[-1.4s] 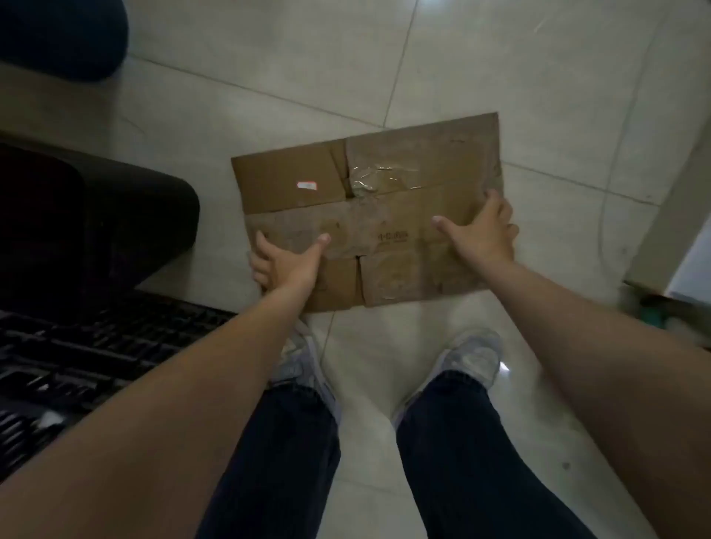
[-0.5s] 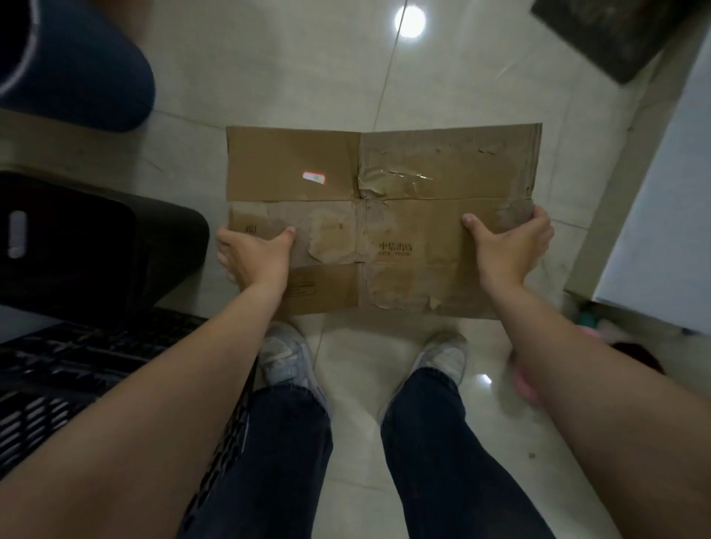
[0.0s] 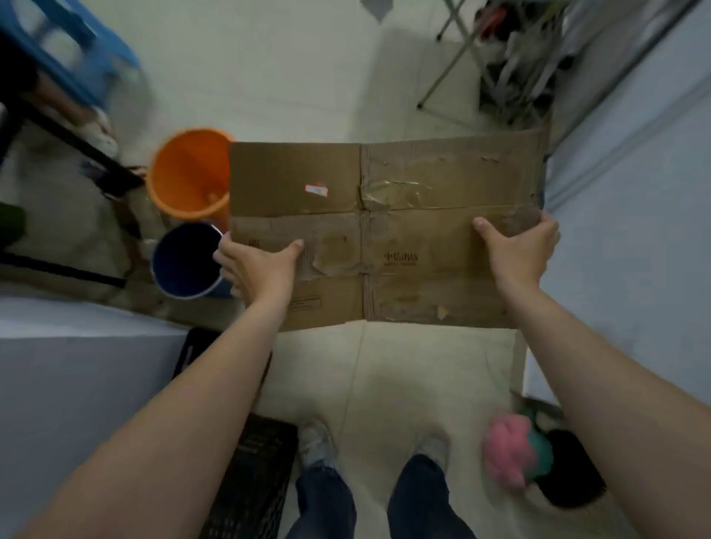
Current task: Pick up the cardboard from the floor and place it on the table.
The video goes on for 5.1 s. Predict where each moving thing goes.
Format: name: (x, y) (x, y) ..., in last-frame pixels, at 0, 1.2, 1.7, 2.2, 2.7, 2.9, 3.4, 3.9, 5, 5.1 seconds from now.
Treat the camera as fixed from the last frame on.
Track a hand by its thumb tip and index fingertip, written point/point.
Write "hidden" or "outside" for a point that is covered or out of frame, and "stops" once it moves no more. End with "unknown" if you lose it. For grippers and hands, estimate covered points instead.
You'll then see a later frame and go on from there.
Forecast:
brown cardboard box with small red-edged sticker: (386, 231) outside outside outside outside outside outside outside outside outside

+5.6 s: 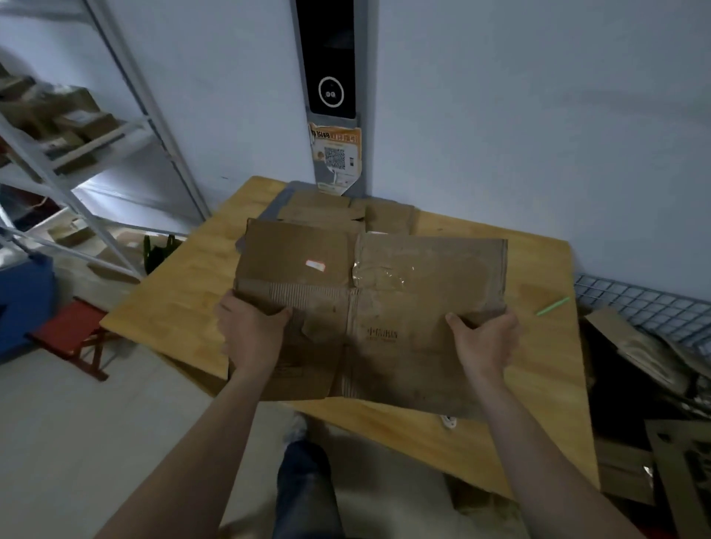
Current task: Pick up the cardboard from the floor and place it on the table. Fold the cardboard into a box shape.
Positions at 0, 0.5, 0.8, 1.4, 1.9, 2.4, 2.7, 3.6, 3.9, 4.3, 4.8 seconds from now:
brown cardboard box with small red-edged sticker: (369, 317) (319, 306) (314, 325) (319, 330) (319, 323) (319, 323) (319, 323) (310, 325) stops
left hand: (291, 308)/(234, 294) (262, 272)/(233, 245) (281, 293)/(271, 264) (306, 336)/(302, 304) (302, 341)/(297, 307) (261, 381)/(269, 355) (262, 378)/(272, 347) (269, 381)/(276, 368) (263, 396)/(278, 365) (263, 384)/(269, 374) (229, 390)/(233, 359)
right hand: (452, 312)/(505, 310) (365, 291)/(409, 299) (334, 308)/(368, 298) (322, 335)/(354, 318) (310, 340)/(335, 324) (275, 371)/(306, 354) (280, 368)/(307, 352) (289, 399)/(305, 382) (288, 403)/(297, 382) (292, 396)/(299, 378) (288, 379)/(294, 371)

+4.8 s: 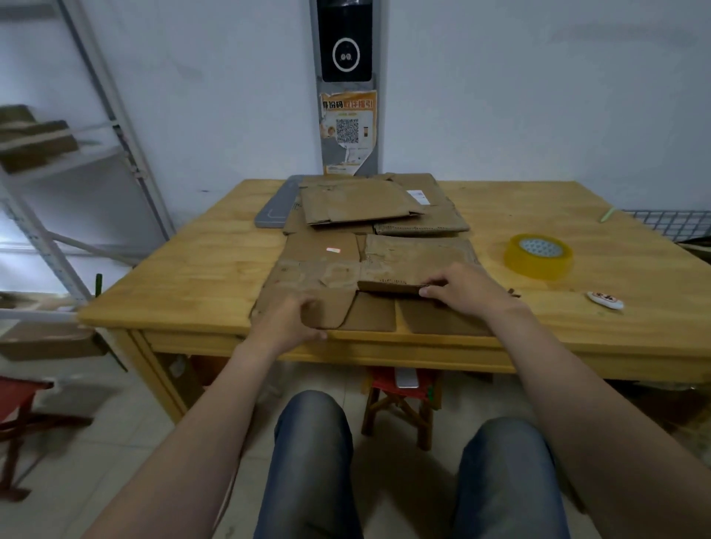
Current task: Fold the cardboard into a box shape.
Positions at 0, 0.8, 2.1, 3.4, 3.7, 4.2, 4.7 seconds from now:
brown cardboard box with small red-edged sticker: (372, 280) (377, 242) (414, 190) (407, 193) (405, 189) (390, 203) (364, 269)
left hand: (328, 337)/(319, 299) (301, 247)/(240, 223) (314, 146)/(306, 137) (332, 179)/(328, 164) (349, 180)/(343, 166) (353, 226)/(337, 175) (350, 241)/(295, 218)
right hand: (419, 288)/(418, 284) (462, 189)/(459, 187) (528, 142)/(544, 104) (486, 182)/(489, 165) (480, 187)/(474, 175) (470, 216)/(460, 195) (419, 264)/(413, 250)

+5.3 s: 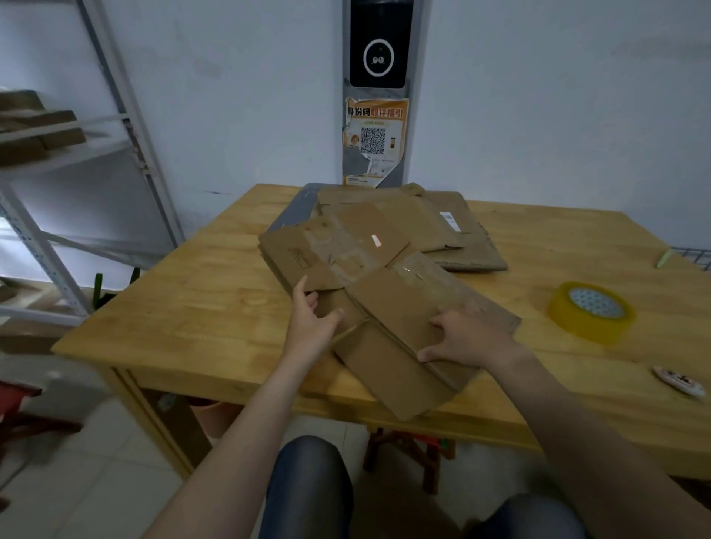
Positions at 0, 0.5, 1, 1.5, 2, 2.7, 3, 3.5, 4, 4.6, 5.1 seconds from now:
brown cardboard box with small red-edged sticker: (380, 306) (378, 287) (411, 280) (450, 280) (456, 283) (458, 276) (454, 273) (460, 274) (448, 275) (432, 279) (447, 278)
left hand: (342, 307)/(305, 276) (329, 301)/(323, 284) (390, 265)/(357, 271) (398, 261)/(372, 254) (387, 258)/(401, 266) (435, 280)/(402, 268) (440, 285)/(403, 265) (405, 278)/(407, 278) (375, 271)/(374, 264) (365, 270)/(337, 241) (412, 228)/(414, 233)
right hand: (414, 353)/(430, 327) (425, 321)/(416, 277) (469, 309)/(455, 291) (536, 275)/(522, 273) (557, 261)/(517, 280) (528, 288)/(534, 253) (516, 295)/(539, 250) (492, 309)/(494, 258) (471, 307)/(482, 251) (469, 309)/(515, 258) (475, 303)/(507, 257)

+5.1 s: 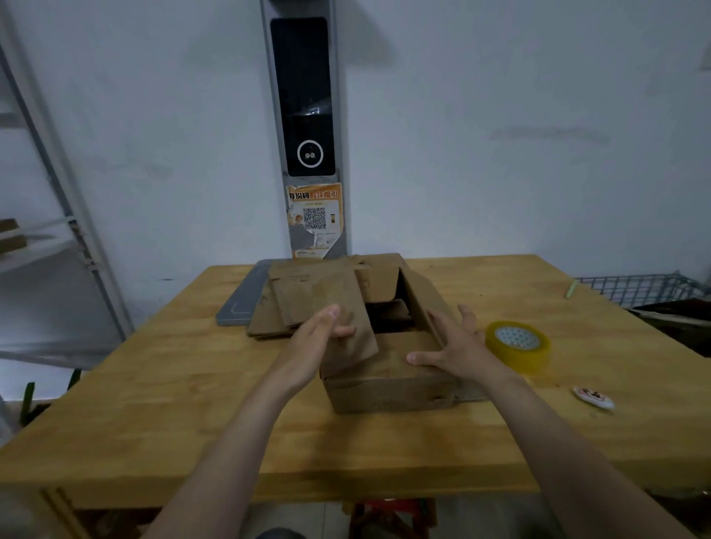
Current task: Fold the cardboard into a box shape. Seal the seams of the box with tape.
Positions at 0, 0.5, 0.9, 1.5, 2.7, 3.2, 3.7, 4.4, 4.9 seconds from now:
brown cardboard box with small red-edged sticker: (378, 337) (390, 336) (385, 338) (385, 340) (373, 394) (378, 370) (388, 366) (391, 365) (378, 358)
yellowish roll of packing tape: (517, 346) (517, 346) (517, 346) (517, 346) (517, 346) (517, 346) (511, 343) (478, 299) (398, 309)
left hand: (335, 300)/(344, 301) (333, 308)/(347, 313) (332, 315)/(333, 306) (351, 292)/(335, 276) (336, 429)/(305, 361) (361, 374)/(345, 323) (398, 346)/(401, 334) (401, 348)/(398, 313) (390, 295)/(381, 266)
right hand: (406, 356)/(430, 310) (433, 269)/(432, 253) (381, 327)/(387, 342) (367, 347)/(376, 330) (397, 379)/(400, 349) (402, 346)/(405, 327) (514, 348)/(494, 329) (476, 274)/(471, 287) (390, 267)/(387, 291)

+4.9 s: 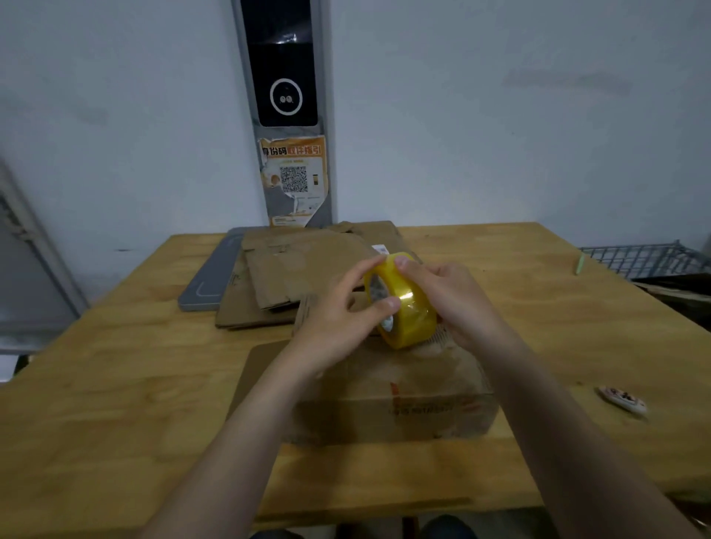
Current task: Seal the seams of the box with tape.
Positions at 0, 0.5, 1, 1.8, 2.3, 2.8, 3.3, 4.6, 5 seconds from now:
yellowish roll of packing tape: (402, 301) (398, 284) (394, 312) (382, 279) (396, 282) (407, 293) (420, 294) (399, 319) (396, 296)
left hand: (401, 293)/(386, 251) (369, 265)/(353, 251) (354, 266)/(347, 287) (327, 293)/(324, 299) (328, 297)/(322, 304) (321, 300)/(325, 308) (337, 320)/(359, 315) (327, 314)/(336, 324) (331, 308)/(333, 316)
right hand: (399, 252)/(393, 283) (395, 286)/(394, 288) (375, 257)/(379, 262) (398, 276)/(374, 229) (413, 281)/(394, 232) (420, 300)/(414, 244) (434, 286)/(427, 249) (413, 360)/(412, 333) (395, 261)/(396, 278)

